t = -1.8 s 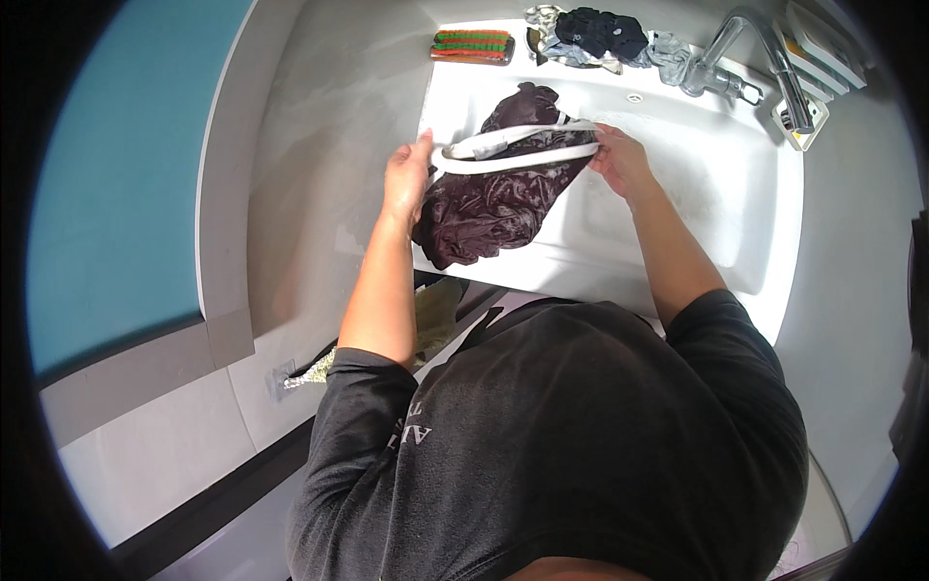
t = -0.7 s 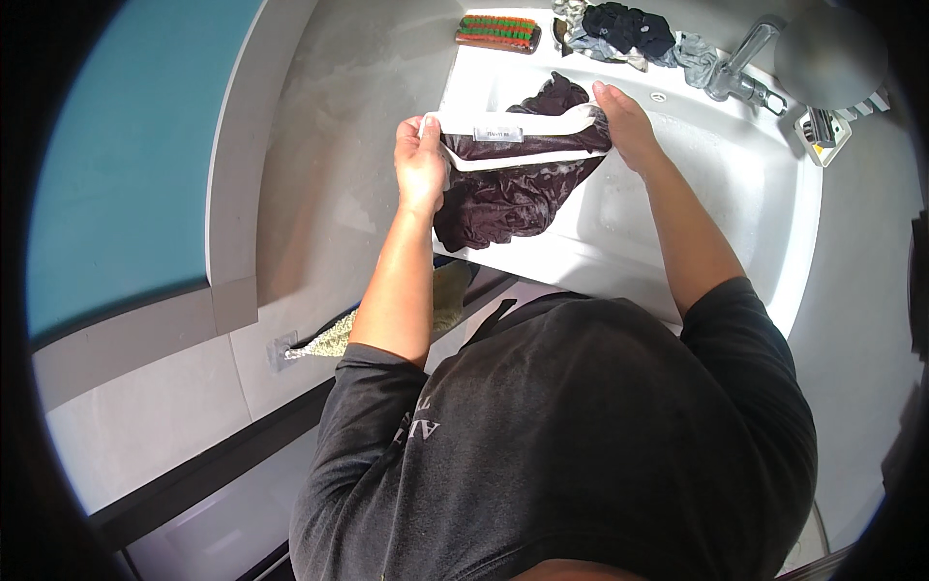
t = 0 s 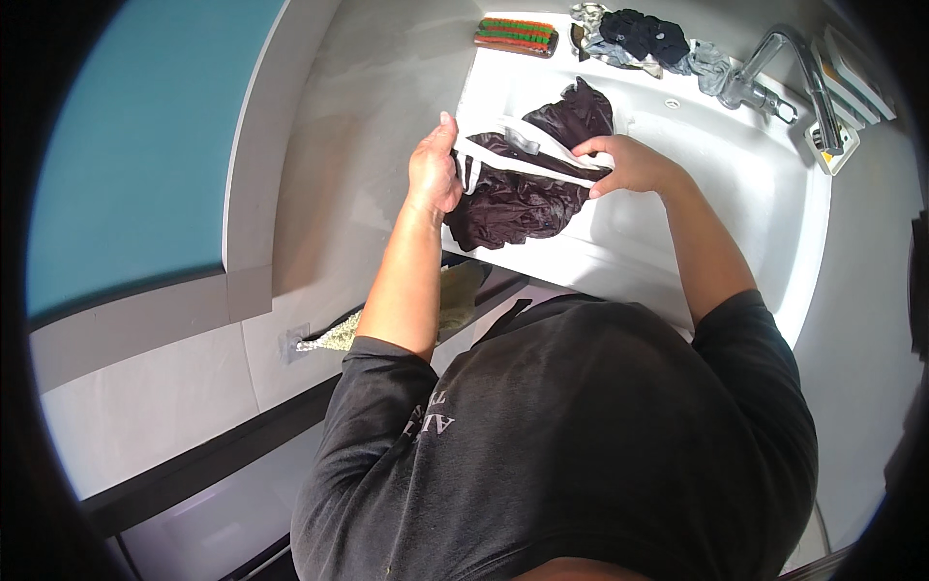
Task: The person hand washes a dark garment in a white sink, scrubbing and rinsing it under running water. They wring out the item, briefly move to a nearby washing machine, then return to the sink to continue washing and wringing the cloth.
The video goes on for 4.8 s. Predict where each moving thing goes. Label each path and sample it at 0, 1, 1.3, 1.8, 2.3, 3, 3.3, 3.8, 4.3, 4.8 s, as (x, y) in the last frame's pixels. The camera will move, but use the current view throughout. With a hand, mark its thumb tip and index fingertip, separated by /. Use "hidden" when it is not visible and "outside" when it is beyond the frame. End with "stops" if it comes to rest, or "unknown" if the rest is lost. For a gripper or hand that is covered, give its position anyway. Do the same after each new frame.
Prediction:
maroon garment with white trim: (525, 177) (510, 176) (516, 172) (552, 181) (668, 192) (677, 186) (690, 173) (673, 160) (693, 183) (656, 184)
left hand: (446, 111)/(476, 117) (501, 132)/(516, 133) (518, 138)/(538, 134) (563, 86)/(585, 93) (615, 239)/(633, 182) (657, 204)/(659, 193) (663, 199)/(675, 162) (661, 126)/(691, 154) (666, 173)/(635, 163) (659, 214)/(679, 182)
right hand: (596, 198)/(575, 157) (484, 173)/(487, 157) (513, 125)/(521, 128) (586, 150)/(592, 120) (756, 203)/(762, 194) (688, 181)/(688, 172) (717, 177)/(717, 176) (673, 184)/(674, 172) (734, 181)/(749, 167) (680, 207)/(689, 193)

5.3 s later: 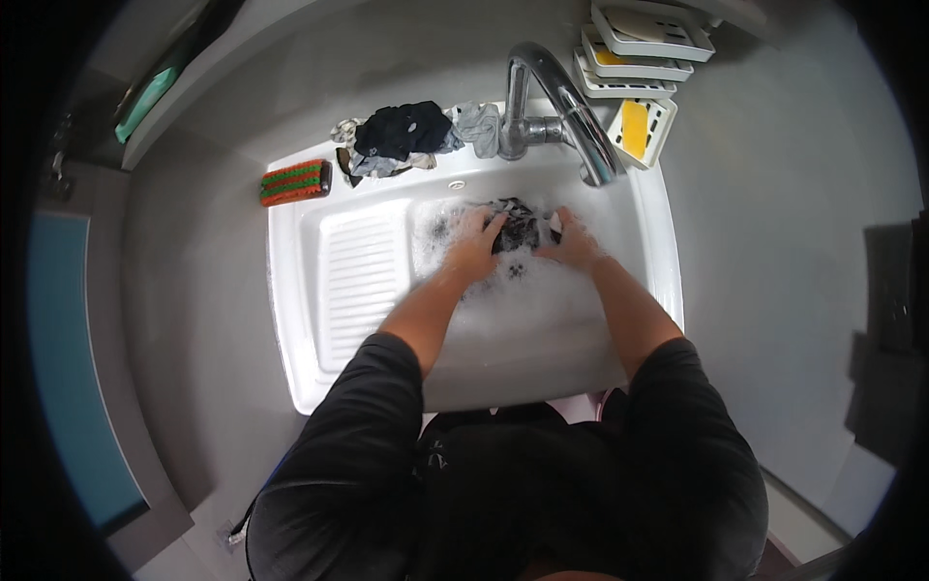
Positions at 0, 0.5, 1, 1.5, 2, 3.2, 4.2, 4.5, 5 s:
maroon garment with white trim: (515, 232) (493, 241) (472, 260) (490, 257) (515, 249) (492, 250) (491, 282) (504, 272) (503, 289)
left hand: (498, 248)/(500, 220) (474, 214)/(533, 233) (465, 181)/(490, 191) (483, 252)/(506, 248) (471, 236)/(544, 240) (516, 290)/(513, 287) (472, 204)/(512, 217) (520, 227)/(526, 238) (509, 249)/(513, 257)
right hand: (539, 241)/(554, 220) (500, 230)/(498, 217) (495, 325)/(500, 317) (528, 192)/(524, 198) (580, 230)/(511, 179) (469, 232)/(464, 238) (472, 263)/(449, 283) (490, 294)/(505, 286) (492, 325)/(499, 294)

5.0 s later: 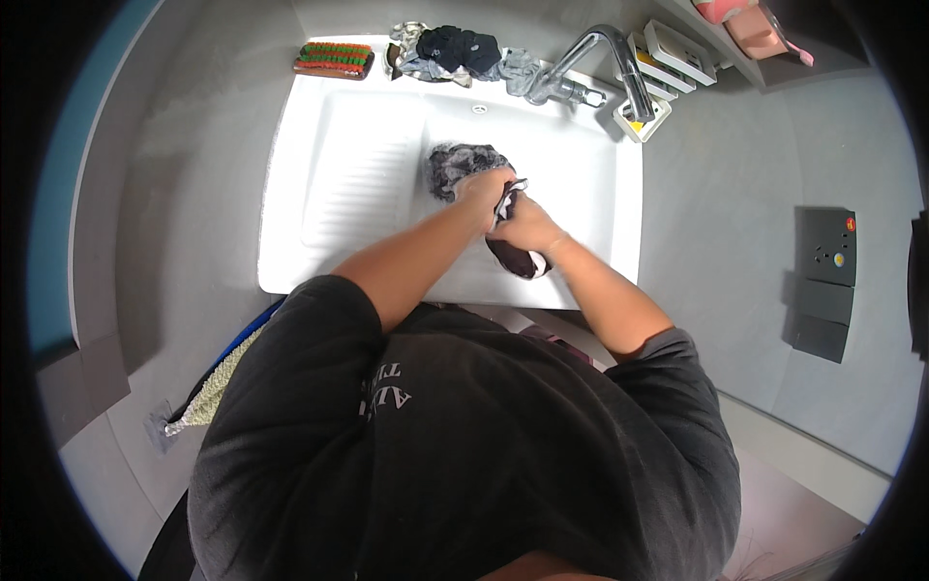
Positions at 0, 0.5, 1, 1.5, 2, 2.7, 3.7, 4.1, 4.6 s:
maroon garment with white trim: (496, 203) (501, 233) (495, 241) (505, 247) (499, 252) (499, 248) (511, 260) (498, 242) (498, 264)
left hand: (511, 171)/(510, 180) (534, 205)/(535, 222) (521, 216)/(502, 204) (538, 190)/(549, 209) (508, 246)/(548, 242) (501, 191)/(524, 203) (532, 216)/(494, 190) (516, 208)/(525, 214) (540, 220)/(544, 210)
right hand: (484, 229)/(488, 209) (506, 155)/(488, 173) (488, 169)/(500, 173) (545, 135)/(498, 172) (526, 143)/(519, 142) (568, 169)/(536, 162) (495, 179)/(508, 176) (543, 133)/(512, 132) (510, 152)/(514, 159)

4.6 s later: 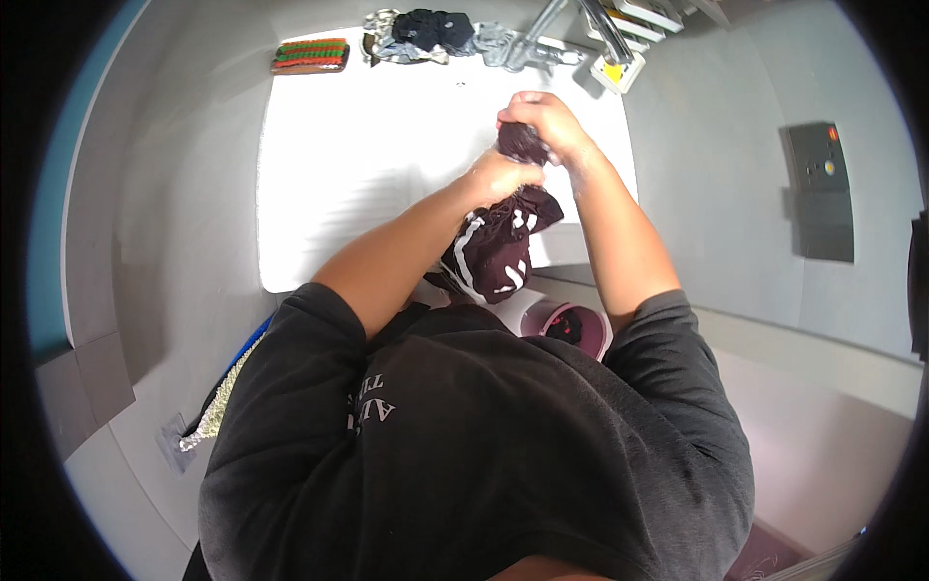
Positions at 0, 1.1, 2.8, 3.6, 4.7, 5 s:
maroon garment with white trim: (504, 225) (526, 234) hidden hidden hidden hidden
plain black garment: hidden hidden (181, 348) (174, 307) (215, 226) (220, 224)
black shirt with red accents: hidden hidden (210, 326) (210, 326) (210, 326) (194, 292)
left hand: (537, 177)/(539, 167) (605, 282)/(606, 244) (327, 423)/(317, 411) (272, 487)/(270, 483) (211, 320)/(206, 318) (226, 330)/(220, 324)
right hand: (499, 113)/(503, 121) (609, 248)/(620, 212) (534, 249)/(538, 238) (202, 329)/(201, 304) (184, 253)/(178, 230) (213, 320)/(203, 294)

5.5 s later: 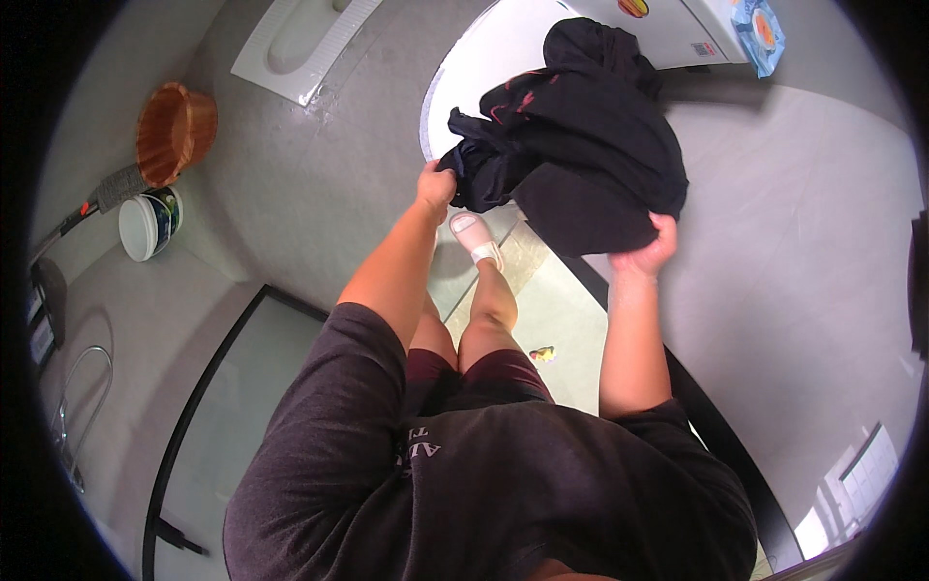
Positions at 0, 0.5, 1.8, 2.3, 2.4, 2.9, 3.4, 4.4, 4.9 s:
black shirt with red accents: (595, 153) (646, 165) (599, 442) (613, 537) (614, 529) (689, 497) (805, 385) (814, 334) (814, 334)
navy underwear with blue trim: (479, 167) (510, 173) (489, 296) (586, 373) (603, 377) (666, 399) (764, 424) (774, 266) (770, 262)
left hand: (451, 172)/(446, 161) (490, 173)/(460, 133) (479, 302)/(493, 278) (593, 372)/(599, 357) (610, 376)/(615, 361) (679, 397)/(674, 390) (779, 416)/(776, 408) (759, 301)/(772, 262) (797, 265)/(775, 258)
right hand: (653, 212)/(644, 173) (707, 227)/(697, 186) (599, 486)/(608, 484) (614, 559)/(618, 564) (618, 555)/(617, 556) (706, 523)/(706, 513) (813, 397)/(808, 388) (769, 277)/(775, 262) (765, 265)/(760, 262)

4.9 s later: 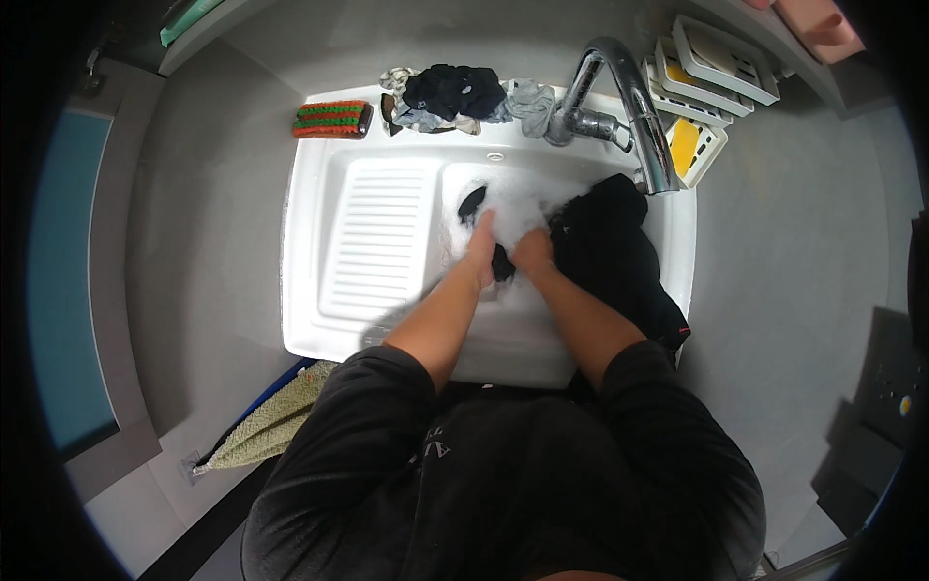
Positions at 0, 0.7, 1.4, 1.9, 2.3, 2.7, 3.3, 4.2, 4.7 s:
navy underwear with blue trim: (491, 235) (512, 237) (490, 225) (512, 239) (494, 216) (388, 231) (366, 240) (370, 270) (374, 286)
left hand: (490, 209)/(495, 223) (516, 253)/(497, 217) (481, 204)/(508, 199) (504, 274)/(489, 231) (484, 235)/(467, 228) (370, 256)/(349, 246) (406, 271)/(385, 235) (395, 278)/(372, 239) (401, 279)/(394, 243)
right hand: (509, 239)/(522, 236) (536, 228)/(539, 200) (481, 216)/(490, 208) (520, 238)/(537, 211) (504, 180)/(516, 183) (388, 186)/(419, 155) (376, 218)/(391, 220) (374, 214)/(388, 205) (370, 219)/(384, 219)

